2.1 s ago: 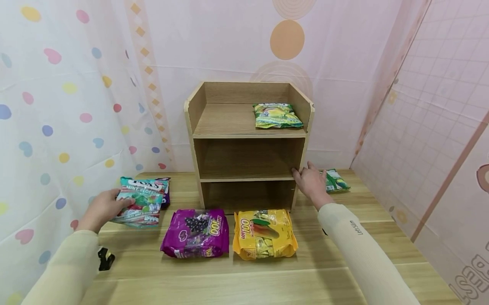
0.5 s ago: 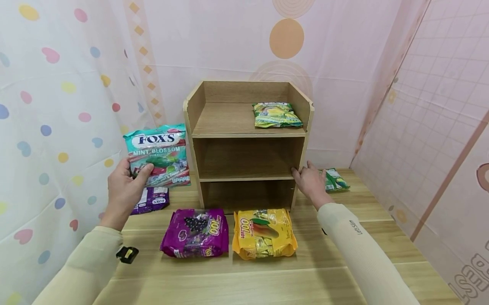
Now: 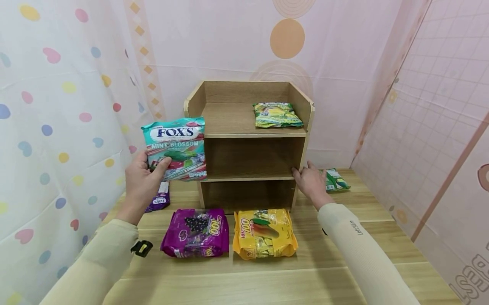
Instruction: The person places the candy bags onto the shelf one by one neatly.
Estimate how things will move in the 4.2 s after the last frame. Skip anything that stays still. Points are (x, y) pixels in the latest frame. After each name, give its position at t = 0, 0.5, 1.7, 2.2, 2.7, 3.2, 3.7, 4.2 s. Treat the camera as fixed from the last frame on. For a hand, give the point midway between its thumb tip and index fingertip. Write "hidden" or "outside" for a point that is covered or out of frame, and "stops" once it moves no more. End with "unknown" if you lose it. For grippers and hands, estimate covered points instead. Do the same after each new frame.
teal Fox's mint candy bag: (176, 149) (200, 142) (224, 120) (227, 120) (229, 126) stops
left hand: (157, 153) (180, 145) (203, 122) (206, 115) (209, 113) (221, 134) (218, 141) (215, 137)

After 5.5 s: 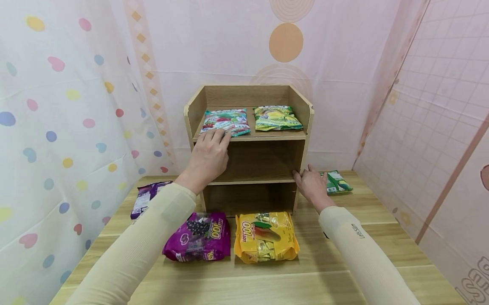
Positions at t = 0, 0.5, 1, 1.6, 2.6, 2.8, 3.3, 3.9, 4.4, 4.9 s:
left hand: (218, 141) (217, 141) (217, 141) (216, 140) (212, 144) (206, 145) (189, 151) (170, 159) (149, 170) (146, 185)

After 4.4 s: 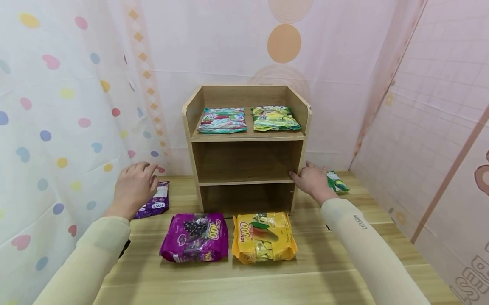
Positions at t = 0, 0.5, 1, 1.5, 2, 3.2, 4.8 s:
purple Fox's berries candy bag: (153, 201) (153, 201) (153, 201) (150, 198) (149, 198) (149, 207) (148, 217)
left hand: (146, 171) (143, 185) (143, 201) (145, 210) (149, 214) (151, 211) (124, 209)

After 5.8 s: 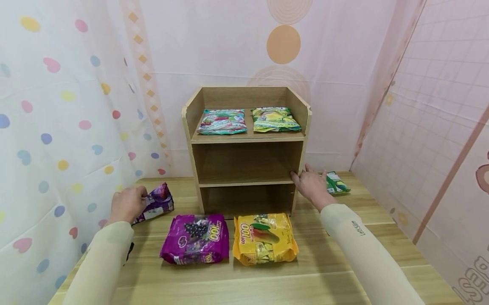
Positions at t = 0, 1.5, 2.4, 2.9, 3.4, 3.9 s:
purple Fox's berries candy bag: (151, 204) (144, 215) (148, 217) stops
left hand: (136, 197) (143, 209) unknown

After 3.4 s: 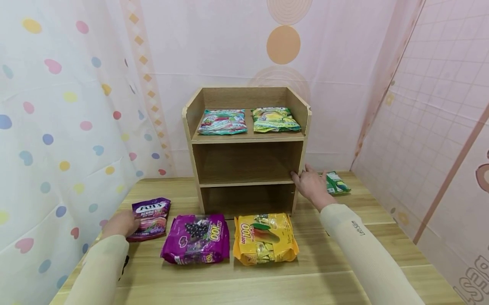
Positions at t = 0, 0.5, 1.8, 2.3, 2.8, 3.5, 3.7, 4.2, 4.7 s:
purple Fox's berries candy bag: (150, 219) (150, 219) hidden hidden (154, 214) (154, 200) (157, 197) (162, 188) (163, 181)

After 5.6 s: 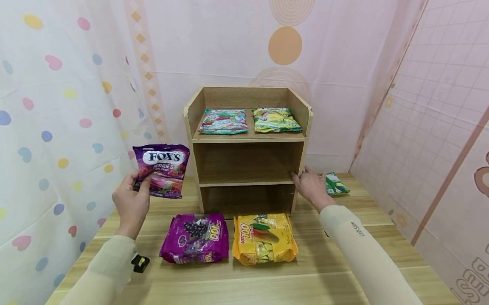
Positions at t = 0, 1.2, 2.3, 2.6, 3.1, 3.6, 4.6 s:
purple Fox's berries candy bag: (161, 171) (186, 175) (218, 174) (219, 172) (222, 176) (222, 176) (222, 170)
left hand: (137, 174) (162, 177) (195, 174) (195, 169) (204, 181) (211, 191) (217, 185)

